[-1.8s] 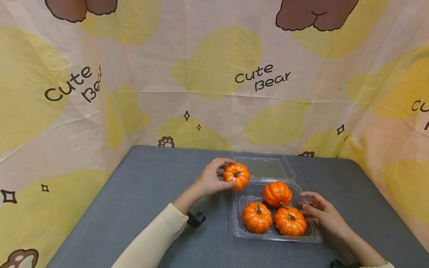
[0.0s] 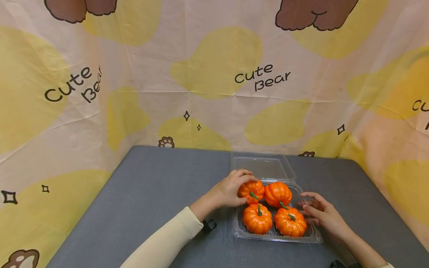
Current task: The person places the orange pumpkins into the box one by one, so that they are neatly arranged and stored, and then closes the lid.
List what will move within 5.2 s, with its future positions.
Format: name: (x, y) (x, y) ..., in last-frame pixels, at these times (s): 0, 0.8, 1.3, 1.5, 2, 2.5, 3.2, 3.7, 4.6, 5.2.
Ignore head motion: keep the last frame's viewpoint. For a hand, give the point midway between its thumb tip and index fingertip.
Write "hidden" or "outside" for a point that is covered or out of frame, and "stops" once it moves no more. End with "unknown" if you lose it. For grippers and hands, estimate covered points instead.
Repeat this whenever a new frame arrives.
left hand: (250, 191) (250, 193) (250, 194) (250, 194) (252, 195) (236, 169) (233, 169) (234, 168) (232, 164) (232, 169)

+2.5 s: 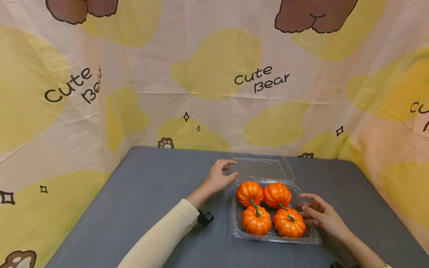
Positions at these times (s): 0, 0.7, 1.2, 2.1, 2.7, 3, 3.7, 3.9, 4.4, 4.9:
clear plastic box with hinged lid: (269, 196) (269, 196) (269, 192) (268, 187) (270, 188) (272, 193) (274, 206) (274, 208) stops
left hand: (236, 170) (233, 170) (234, 169) (232, 165) (232, 170) (233, 175) (229, 188) (231, 194) (231, 198) (232, 213)
right hand: (298, 201) (298, 201) (299, 201) (300, 204) (301, 207) (302, 209) (306, 209) (311, 210) (315, 218) (310, 226)

